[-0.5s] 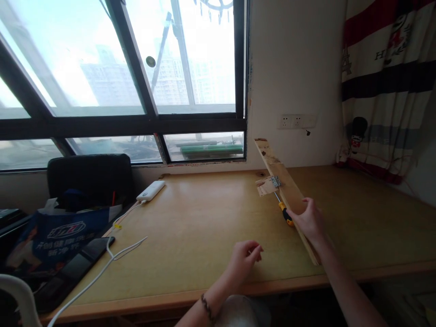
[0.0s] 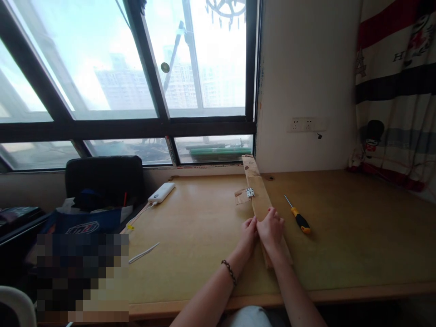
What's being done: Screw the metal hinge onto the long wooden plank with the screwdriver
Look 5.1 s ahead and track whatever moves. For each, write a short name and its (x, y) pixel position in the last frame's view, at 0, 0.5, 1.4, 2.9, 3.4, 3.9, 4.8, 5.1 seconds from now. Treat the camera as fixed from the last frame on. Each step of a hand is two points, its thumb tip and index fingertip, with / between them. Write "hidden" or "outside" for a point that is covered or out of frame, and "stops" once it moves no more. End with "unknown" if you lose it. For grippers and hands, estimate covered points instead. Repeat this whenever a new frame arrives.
yellow and black screwdriver: (298, 216) (298, 216) (298, 216) (298, 216) (295, 210) (275, 160) (260, 173) (259, 173)
left hand: (257, 218)/(260, 223) (257, 218)/(259, 224) (247, 205)/(245, 190) (244, 198)/(244, 197) (245, 198)/(246, 198) (244, 197)/(245, 198) (243, 196)/(243, 196) (243, 195)/(242, 195)
right hand: (260, 217)/(270, 211) (261, 216)/(267, 212) (251, 197)/(253, 193) (254, 196)/(253, 196) (294, 205)/(295, 200) (272, 164)/(275, 155) (256, 171)/(258, 177) (253, 174)/(256, 176)

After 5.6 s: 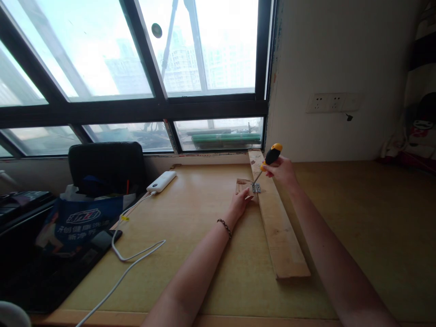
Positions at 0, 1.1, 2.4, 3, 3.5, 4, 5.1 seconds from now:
right hand: (262, 165)/(266, 162) (267, 160)/(276, 150) (267, 160)/(272, 149) (264, 161)/(272, 153) (266, 164)/(271, 158) (267, 158)/(272, 151) (268, 157)/(275, 148)

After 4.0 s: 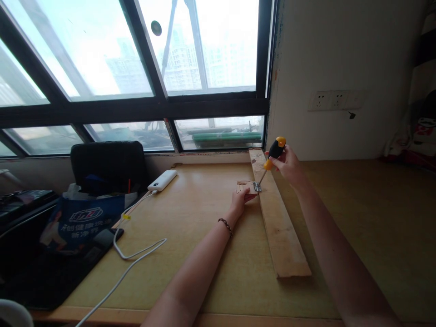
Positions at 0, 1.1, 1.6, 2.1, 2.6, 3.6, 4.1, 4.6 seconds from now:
yellow and black screwdriver: (272, 157) (273, 154) (266, 161) (267, 159) (271, 158) (289, 195) stops
right hand: (268, 157)/(273, 150) (268, 156)/(276, 147) (265, 159)/(272, 150) (265, 159)/(272, 149) (268, 156)/(276, 147) (281, 186)/(287, 181) (254, 197)/(255, 174) (255, 196)/(254, 180)

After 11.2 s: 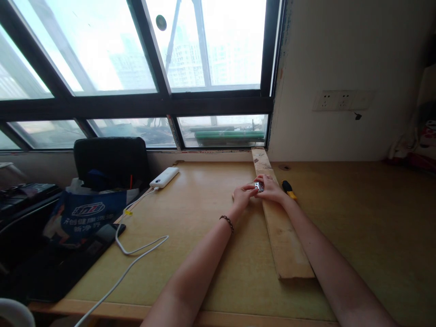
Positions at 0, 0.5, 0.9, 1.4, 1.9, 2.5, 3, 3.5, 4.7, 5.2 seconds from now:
left hand: (257, 190)/(256, 188) (258, 189)/(257, 188) (257, 187)/(257, 186) (241, 179)/(240, 179) (242, 178)/(247, 186) (248, 186)/(249, 186) (249, 187)/(251, 186) (250, 188)/(252, 187) (252, 189)/(252, 187) (259, 188)/(258, 189)
right hand: (256, 196)/(256, 180) (256, 196)/(256, 180) (256, 196)/(256, 180) (256, 197)/(255, 180) (256, 196)/(256, 180) (256, 196)/(256, 179) (257, 189)/(257, 178) (259, 187)/(257, 179) (257, 182)/(257, 182) (258, 182)/(259, 182)

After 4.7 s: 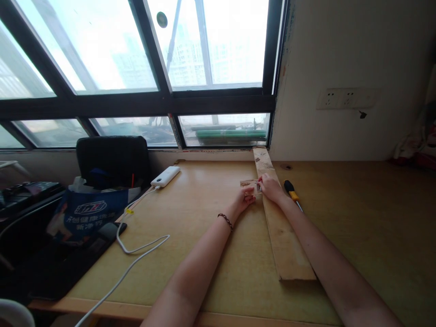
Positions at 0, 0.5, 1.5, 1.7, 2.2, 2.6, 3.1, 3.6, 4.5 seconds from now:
small wooden piece: (249, 188) (248, 187) (246, 193) (240, 196) (184, 198) (179, 199) (172, 199) stops
left hand: (254, 189)/(253, 187) (261, 187)/(259, 189) (257, 190)/(256, 192) (251, 194)/(249, 195) (195, 199)/(192, 199) unknown
right hand: (259, 182)/(259, 182) (260, 182)/(260, 182) (264, 176)/(264, 177) (266, 172)/(267, 173) (236, 206)/(236, 209) (231, 216)/(232, 217) (232, 215)/(232, 217) (237, 213)/(235, 216) (227, 216)/(225, 220)

